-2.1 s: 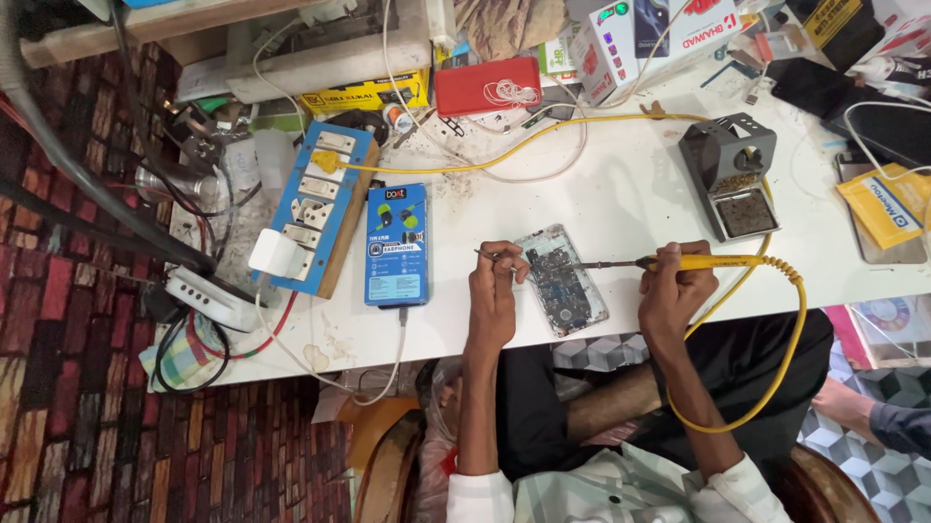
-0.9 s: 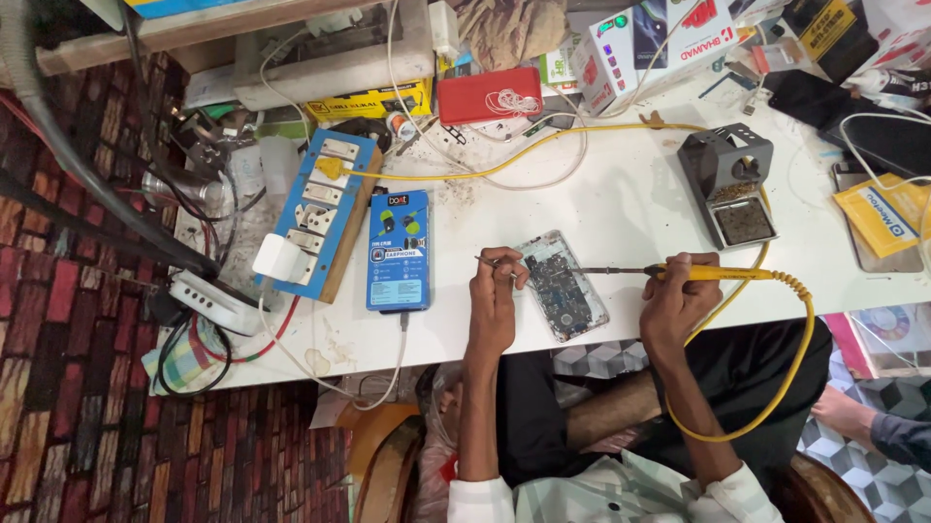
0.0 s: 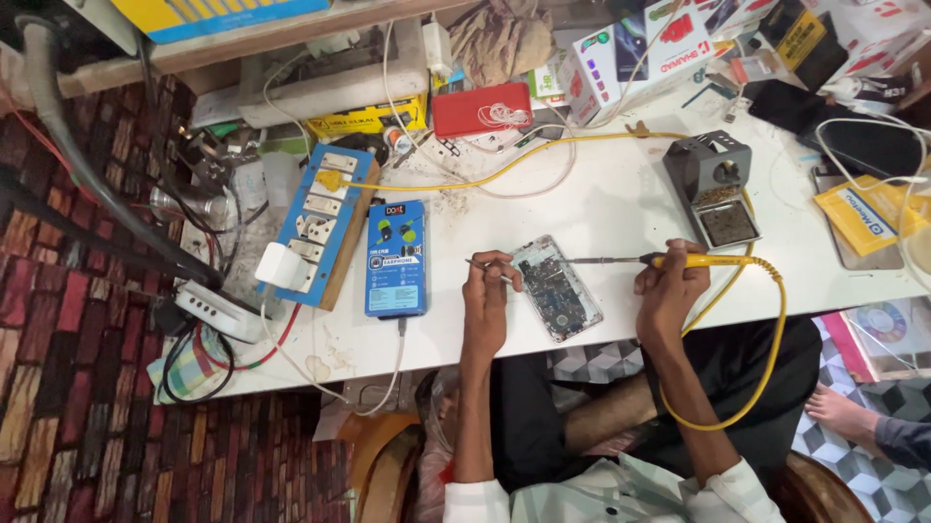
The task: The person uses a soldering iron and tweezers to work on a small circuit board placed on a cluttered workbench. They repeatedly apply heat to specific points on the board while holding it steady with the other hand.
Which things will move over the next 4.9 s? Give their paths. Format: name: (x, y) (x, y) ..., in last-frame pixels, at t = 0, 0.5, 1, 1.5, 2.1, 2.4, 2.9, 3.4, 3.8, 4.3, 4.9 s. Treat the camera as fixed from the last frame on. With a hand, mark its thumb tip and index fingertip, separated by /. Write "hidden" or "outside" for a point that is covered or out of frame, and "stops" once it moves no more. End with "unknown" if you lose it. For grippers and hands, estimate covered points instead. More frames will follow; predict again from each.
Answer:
metal tweezers: (493, 270) (480, 273) (494, 244) (491, 250) (494, 251) stops
left hand: (495, 266)/(511, 264) (469, 261)/(486, 254) (475, 231)/(490, 225) (492, 244)/(504, 240) (497, 244)/(507, 240) (509, 251)/(515, 239) (501, 257)/(506, 253) (497, 260)/(504, 254) (497, 254)/(503, 257) (500, 260)/(500, 230) (503, 260)/(498, 223)
right hand: (678, 243)/(672, 246) (692, 242)/(679, 264) (693, 254)/(679, 273) (674, 253)/(668, 257) (665, 253)/(658, 261) (665, 254)/(660, 259) (677, 257)/(670, 260) (678, 260)/(670, 264) stops

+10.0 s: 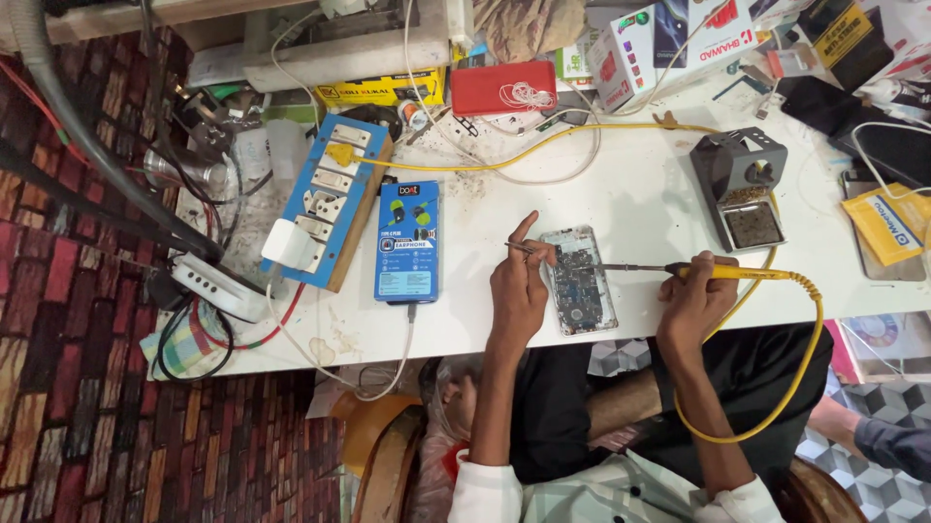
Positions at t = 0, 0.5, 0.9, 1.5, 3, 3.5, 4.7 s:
yellow soldering iron: (695, 270) (698, 271) (695, 269) (700, 272) (701, 257) (719, 262) (697, 269)
right hand: (707, 255)/(695, 264) (710, 254)/(702, 266) (708, 254)/(697, 262) (715, 257)/(704, 267) (715, 245)/(708, 255) (741, 248)/(729, 272) (705, 255)/(693, 260)

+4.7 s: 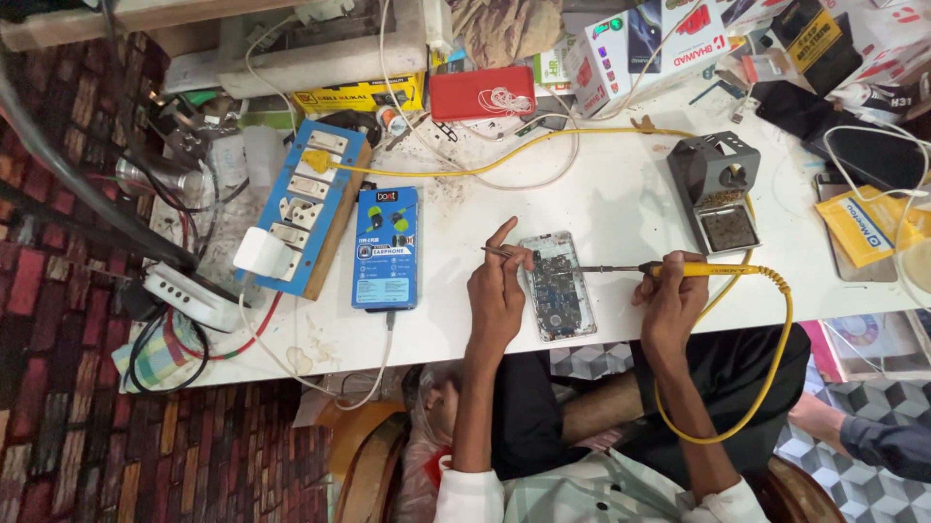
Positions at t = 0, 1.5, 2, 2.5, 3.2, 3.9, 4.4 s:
right hand: (678, 255)/(667, 261) (691, 264)/(684, 269) (681, 261)/(672, 267) (689, 257)/(681, 265) (681, 253)/(671, 262) stops

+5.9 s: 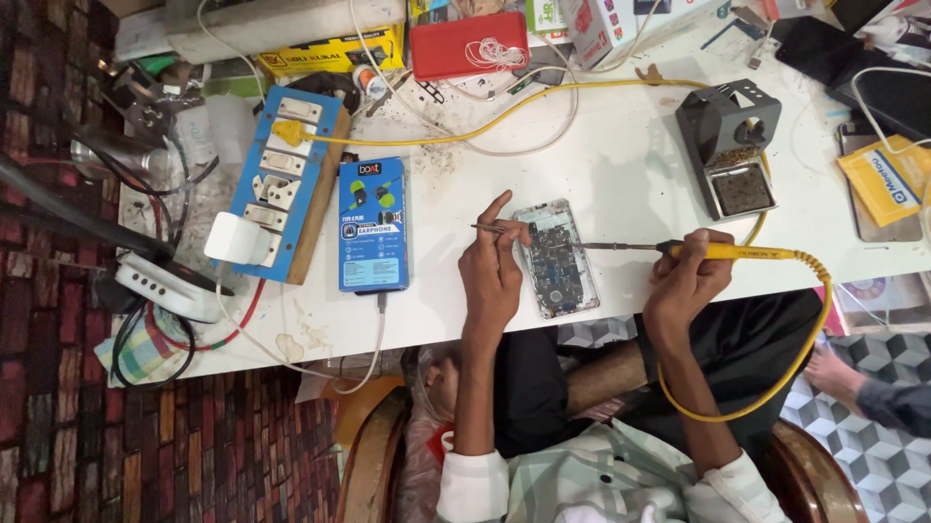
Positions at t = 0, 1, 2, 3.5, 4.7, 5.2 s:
yellow soldering iron: (685, 250) (681, 246) (677, 242) (675, 243) stops
right hand: (703, 233)/(692, 241) (695, 227)/(687, 238) (694, 226)/(683, 235) (691, 224)/(677, 236) (685, 224)/(668, 243) (681, 224)/(665, 236)

